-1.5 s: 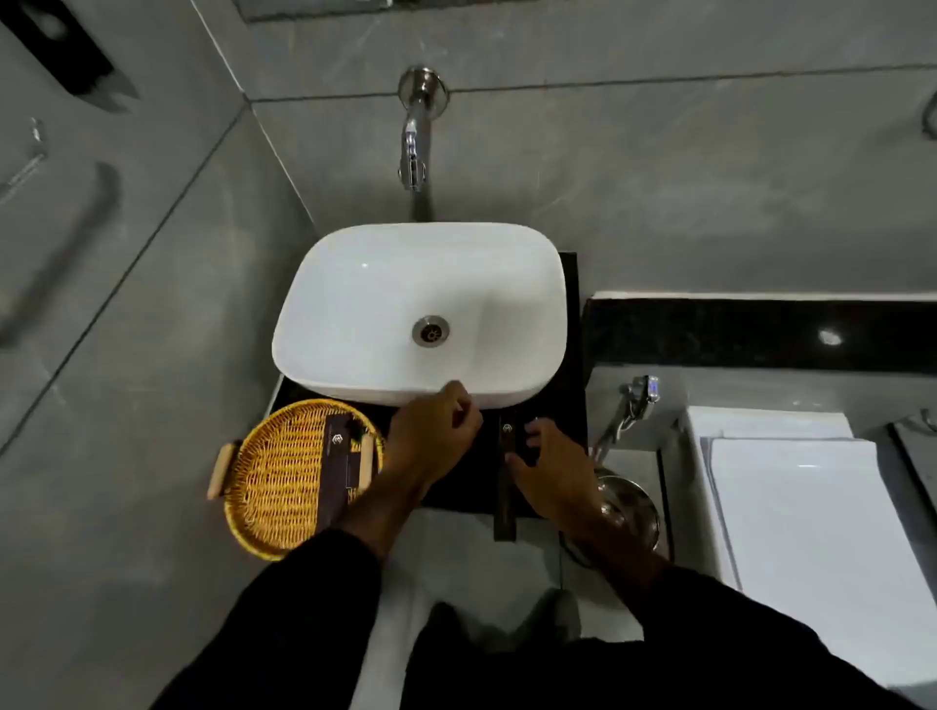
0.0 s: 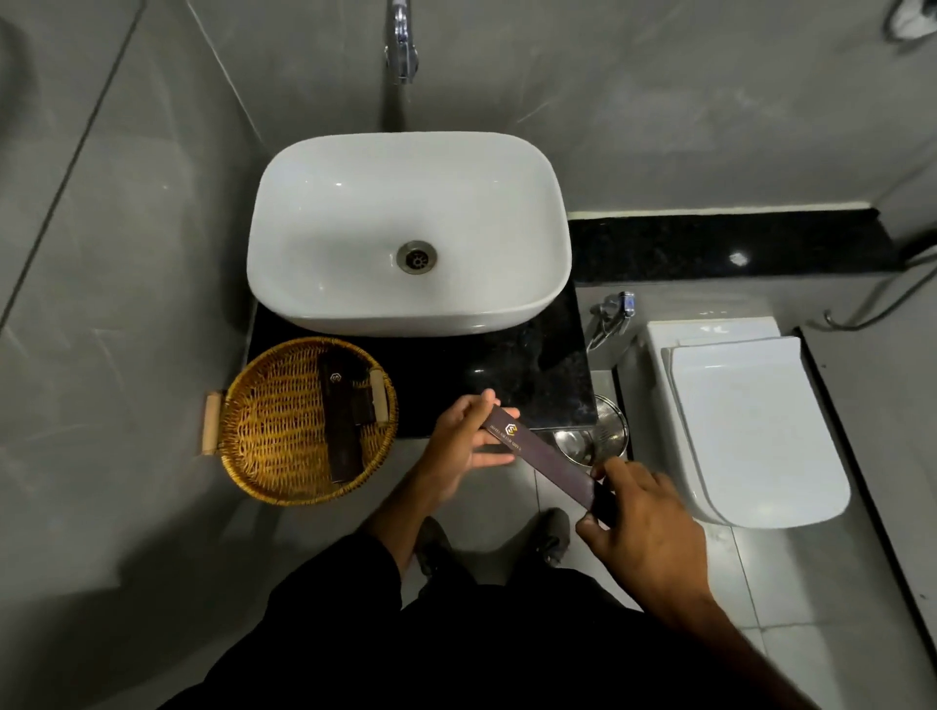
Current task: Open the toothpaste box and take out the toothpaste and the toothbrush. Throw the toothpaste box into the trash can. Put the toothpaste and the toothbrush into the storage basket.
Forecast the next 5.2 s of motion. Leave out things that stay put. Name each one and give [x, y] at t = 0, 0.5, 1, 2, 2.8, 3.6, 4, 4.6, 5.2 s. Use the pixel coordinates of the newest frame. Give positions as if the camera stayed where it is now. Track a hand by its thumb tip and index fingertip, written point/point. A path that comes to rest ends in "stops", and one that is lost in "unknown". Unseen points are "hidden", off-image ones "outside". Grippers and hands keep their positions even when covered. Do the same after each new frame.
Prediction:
long dark brown toothpaste box: [546, 461] [534, 456] [539, 457] [558, 442] [728, 350] [711, 348] hidden hidden hidden
white toothbrush: hidden hidden hidden hidden [538, 390] [591, 357] [640, 466] [547, 395] [338, 403]
small red and blue toothpaste tube: hidden hidden hidden hidden [521, 408] [575, 425] [607, 435] [557, 367] [389, 368]
left hand: [490, 394]/[499, 406] [468, 383]/[500, 400] [474, 391]/[478, 431] [523, 407]/[526, 429] [525, 388]/[526, 408] [595, 359]/[602, 372] [608, 380]/[616, 409] [533, 323]/[538, 330] [317, 382]/[331, 374]
right hand: [575, 520]/[593, 481] [555, 503]/[553, 453] [571, 494]/[579, 445] [574, 469]/[596, 403] [785, 437]/[841, 414] [661, 409]/[694, 374] [669, 396]/[641, 433] [553, 388]/[541, 419] [386, 392]/[354, 409]

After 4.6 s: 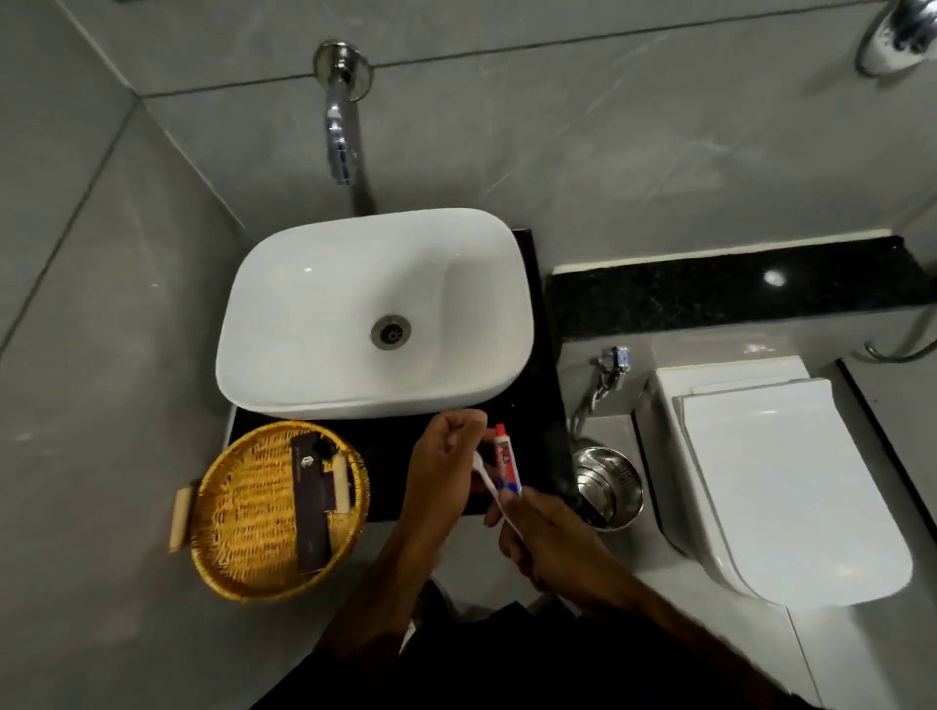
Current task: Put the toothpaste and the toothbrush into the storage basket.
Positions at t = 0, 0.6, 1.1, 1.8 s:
white toothbrush: [495, 495] [283, 506] [256, 528] [261, 512]
small red and blue toothpaste tube: [507, 463] [336, 467] [270, 497] [282, 493]
left hand: [479, 416]/[487, 422] [262, 485]/[279, 474] [252, 500]/[261, 504] [260, 490]/[256, 482]
right hand: [503, 486]/[488, 523] [335, 490]/[298, 512] [276, 510]/[288, 506] [282, 515]/[307, 507]

